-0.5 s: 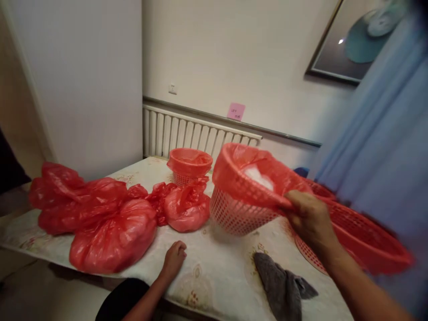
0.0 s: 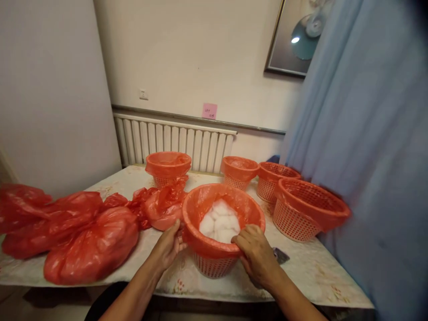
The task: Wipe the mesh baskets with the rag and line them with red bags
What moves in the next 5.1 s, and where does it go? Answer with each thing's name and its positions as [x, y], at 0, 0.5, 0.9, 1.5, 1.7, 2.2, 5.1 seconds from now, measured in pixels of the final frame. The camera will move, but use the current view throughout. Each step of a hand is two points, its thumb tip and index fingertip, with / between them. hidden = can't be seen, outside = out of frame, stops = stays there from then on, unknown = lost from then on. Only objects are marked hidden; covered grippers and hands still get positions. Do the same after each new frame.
left hand: [183, 221]/[187, 223] [190, 197]/[187, 194] [208, 193]/[206, 190] [205, 194]/[201, 190] [205, 193]/[201, 193] stops
right hand: [241, 249]/[235, 248] [228, 258]/[231, 241] [226, 256]/[229, 241] [218, 234]/[215, 243] [235, 225]/[228, 228] [226, 230]/[221, 229] unknown

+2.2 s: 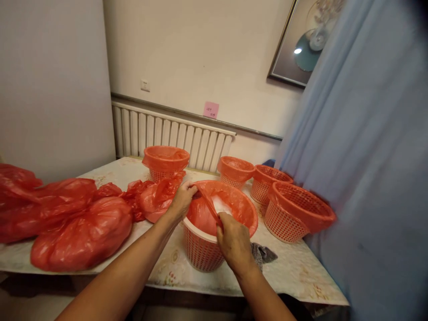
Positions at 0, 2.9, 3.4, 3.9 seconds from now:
left hand: [200, 188]/[198, 189] [202, 186]/[200, 187] [193, 175]/[193, 181] [194, 169]/[194, 169]

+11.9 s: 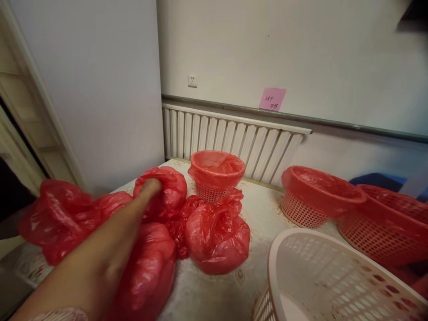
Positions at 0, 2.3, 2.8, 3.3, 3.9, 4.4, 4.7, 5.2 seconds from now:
pale pink mesh basket: [334, 285] [334, 285] [334, 285] [318, 310] [301, 295] [279, 270] stops
filled red plastic bag: [217, 235] [207, 227] [200, 224] [207, 233] stops

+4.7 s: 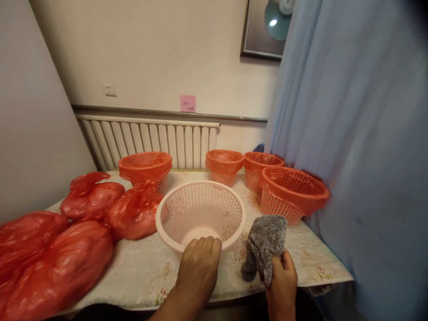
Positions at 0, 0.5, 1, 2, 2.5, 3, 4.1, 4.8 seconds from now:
pale pink mesh basket: [201, 221] [200, 221] [209, 225] [213, 225] [206, 224] [210, 224] [211, 226] [212, 223]
gray rag: [265, 243] [224, 228] [224, 199] [144, 223] [181, 233] [245, 193] [240, 214] [213, 224]
left hand: [209, 250]/[215, 256] [208, 250]/[215, 258] [209, 249]/[215, 255] [206, 253]/[210, 259] [199, 256]/[208, 261] [172, 223]/[177, 227] [198, 245]/[200, 243] unknown
right hand: [272, 255]/[268, 247] [231, 233]/[227, 228] [232, 191]/[229, 194] [140, 237]/[143, 243] [178, 227]/[182, 235] [257, 189]/[253, 190] [244, 224]/[239, 210] [210, 242]/[202, 227]

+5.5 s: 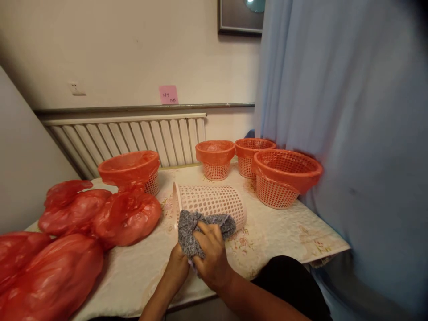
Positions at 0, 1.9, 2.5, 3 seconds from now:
pale pink mesh basket: [209, 212] hidden [209, 232] [209, 229]
gray rag: [201, 230] [203, 227] [239, 195] [242, 200]
right hand: [202, 247]/[193, 231] [205, 239]/[196, 223] [245, 200]/[242, 193] [248, 205]/[246, 198]

